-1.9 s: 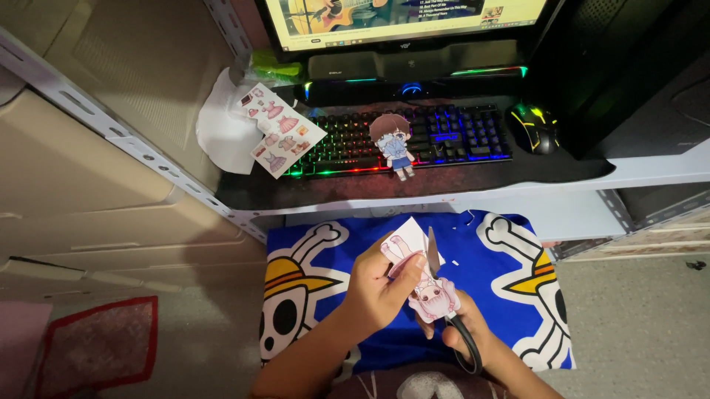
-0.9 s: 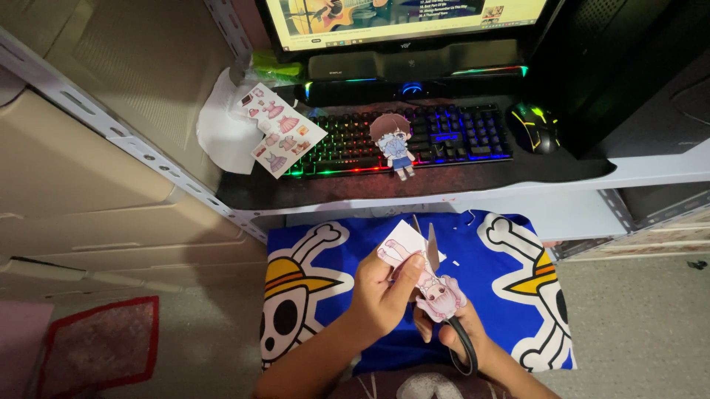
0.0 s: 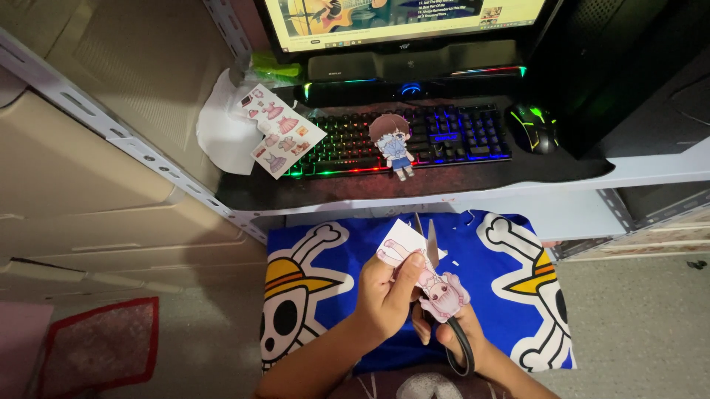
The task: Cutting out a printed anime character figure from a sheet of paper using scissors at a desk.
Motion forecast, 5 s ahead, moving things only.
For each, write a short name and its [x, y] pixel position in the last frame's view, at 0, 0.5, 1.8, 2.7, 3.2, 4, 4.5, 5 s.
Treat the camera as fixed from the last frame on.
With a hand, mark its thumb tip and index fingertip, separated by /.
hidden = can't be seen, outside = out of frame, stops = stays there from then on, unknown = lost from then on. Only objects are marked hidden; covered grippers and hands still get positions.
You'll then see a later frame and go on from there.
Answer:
pink anime girl paper figure: [424, 272] [421, 269] [419, 272] [415, 272] [412, 272] [424, 241] [424, 242] [435, 246]
black-handled scissors: [444, 300] [444, 299] [444, 300] [443, 301] [443, 301] [451, 287] [448, 289] [455, 287]
left hand: [415, 259]/[417, 273] [415, 256]/[413, 277] [416, 260]/[414, 272] [416, 260]/[421, 256] [415, 258]/[422, 255] [412, 269]/[398, 278] [414, 255]/[408, 270] [436, 336]/[439, 267]
right hand: [443, 334]/[413, 307] [443, 333]/[414, 313] [445, 334]/[416, 319] [446, 337]/[410, 298] [448, 337]/[412, 287] [451, 322]/[427, 281] [449, 322]/[421, 290] [459, 321]/[428, 299]

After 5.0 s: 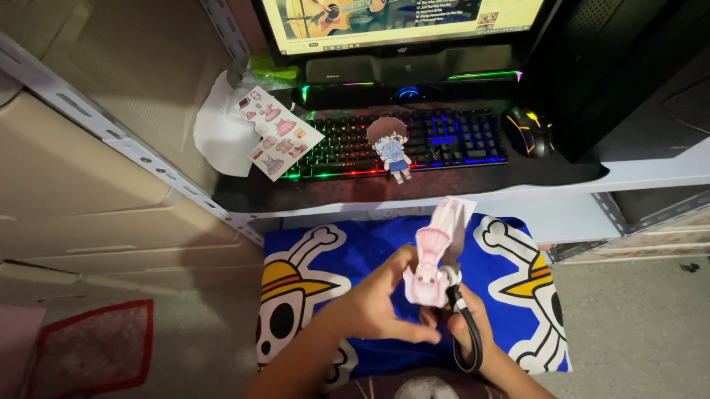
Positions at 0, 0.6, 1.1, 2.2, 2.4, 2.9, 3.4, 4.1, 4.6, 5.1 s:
pink anime girl paper figure: [434, 248] [415, 241] [419, 244] [418, 245] [418, 245] [425, 242] [426, 236] [425, 235] [417, 236] [414, 235]
black-handled scissors: [454, 289] [437, 297] [442, 295] [442, 296] [442, 296] [446, 292] [442, 290] [439, 289] [436, 289] [432, 289]
left hand: [434, 339]/[437, 270] [412, 249]/[411, 257] [418, 255]/[416, 263] [418, 255]/[417, 268] [416, 255]/[417, 265] [431, 264]/[418, 264] [416, 255]/[406, 236] [410, 253]/[406, 236] [405, 251]/[402, 236] [398, 248]/[390, 224]
right hand: [458, 323]/[426, 301] [438, 333]/[408, 298] [446, 334]/[411, 285] [447, 332]/[410, 296] [447, 333]/[411, 297] [450, 329]/[417, 274] [442, 323]/[413, 292] [441, 321]/[411, 290] [435, 319]/[410, 289] [433, 319]/[406, 290]

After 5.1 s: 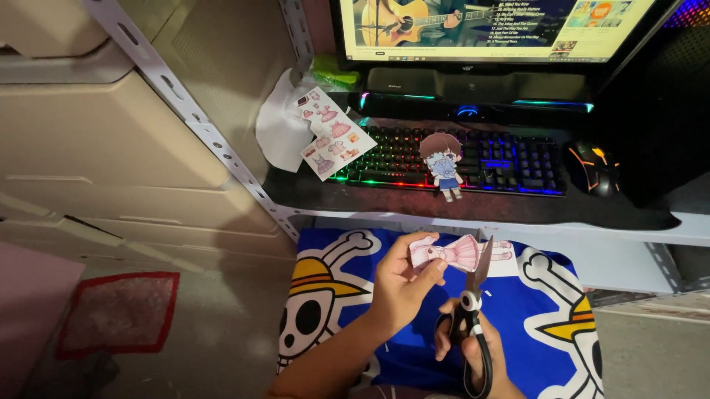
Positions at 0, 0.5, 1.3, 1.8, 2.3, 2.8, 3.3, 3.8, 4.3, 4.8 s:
pink anime girl paper figure: [459, 254] [462, 254] [473, 258] [472, 259] [464, 271] [469, 276] [469, 277] [469, 280] [470, 281] [474, 290]
black-handled scissors: [469, 311] [470, 312] [480, 315] [480, 317] [477, 323] [480, 323] [482, 323] [484, 325] [486, 326] [490, 328]
left hand: [441, 264]/[435, 239] [438, 261]/[437, 236] [436, 256]/[440, 233] [459, 260]/[456, 239] [457, 273]/[468, 265] [461, 279]/[472, 270] [462, 279]/[473, 272] [464, 283]/[475, 278] [467, 284]/[478, 280] [474, 285]/[479, 282]
right hand: [469, 342]/[441, 307] [468, 340]/[441, 308] [479, 347]/[448, 311] [478, 348]/[449, 315] [482, 361]/[446, 317] [490, 363]/[449, 319] [490, 362]/[451, 321] [496, 368]/[454, 319] [495, 367]/[455, 324] [508, 374]/[452, 318]

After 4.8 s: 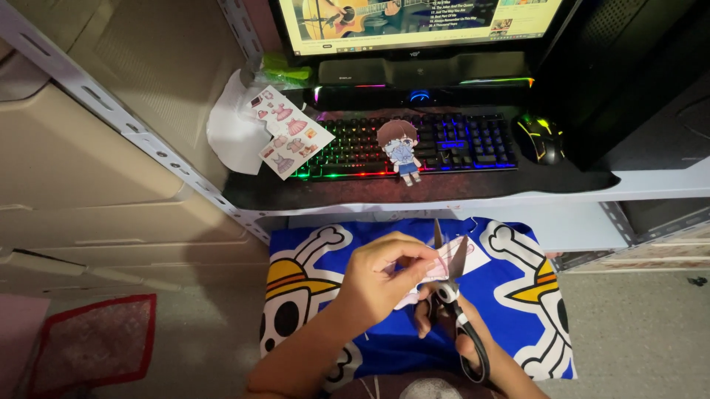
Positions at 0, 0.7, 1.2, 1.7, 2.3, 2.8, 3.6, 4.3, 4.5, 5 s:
pink anime girl paper figure: [430, 267] [430, 268] [434, 274] [434, 273] [434, 275] [436, 278] [432, 280] [427, 278] [430, 279] [434, 283]
right hand: [468, 343]/[418, 298] [468, 338]/[418, 301] [471, 334]/[420, 303] [471, 333]/[420, 307] [467, 332]/[429, 322] [466, 335]/[428, 324] [469, 343]/[424, 324] [465, 343]/[422, 305] [464, 343]/[424, 314] [469, 343]/[420, 305]

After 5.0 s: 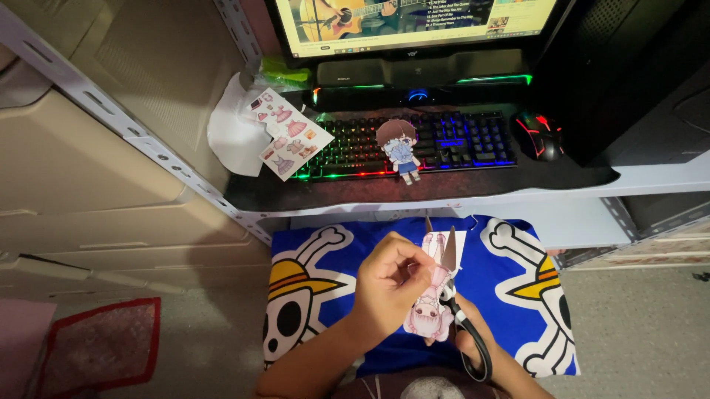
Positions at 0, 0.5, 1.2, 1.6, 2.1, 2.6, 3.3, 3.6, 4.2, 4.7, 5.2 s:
left hand: [430, 266]/[429, 266] [430, 265]/[427, 268] [429, 262]/[418, 261] [429, 262]/[419, 260] [428, 265]/[421, 264] [429, 267]/[421, 267] [429, 267]/[419, 268] [428, 265]/[420, 267] [425, 265]/[416, 260] [428, 265]/[421, 243] [428, 264]/[422, 241]
right hand: [470, 341]/[421, 304] [463, 337]/[423, 312] [463, 339]/[420, 308] [461, 336]/[420, 309] [438, 296]/[427, 294] [440, 289]/[429, 312] [418, 317]/[420, 315] [423, 313]/[422, 315] [427, 331]/[419, 302] [437, 330]/[422, 286] [444, 334]/[423, 286]

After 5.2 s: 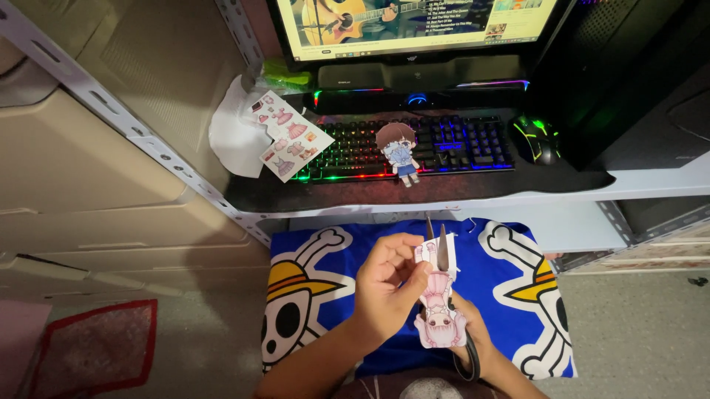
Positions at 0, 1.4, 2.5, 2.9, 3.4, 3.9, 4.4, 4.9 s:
pink anime girl paper figure: [437, 289] [435, 293] [440, 291] [440, 291] [436, 291] [412, 288] [445, 274] [443, 256]
black-handled scissors: [448, 301] [450, 303] [450, 299] [450, 300] [449, 300] [450, 297] [470, 285] [470, 283]
left hand: [428, 266]/[422, 243] [429, 270]/[428, 247] [431, 267]/[427, 244] [431, 267]/[428, 246] [429, 266]/[425, 239] [419, 264]/[423, 239] [442, 318]/[444, 272] [438, 284]/[438, 280]
right hand: [443, 336]/[422, 289] [430, 325]/[424, 282] [434, 320]/[424, 294] [435, 322]/[421, 292] [439, 320]/[426, 285] [436, 325]/[424, 298] [446, 311]/[450, 301] [443, 302]/[449, 279]

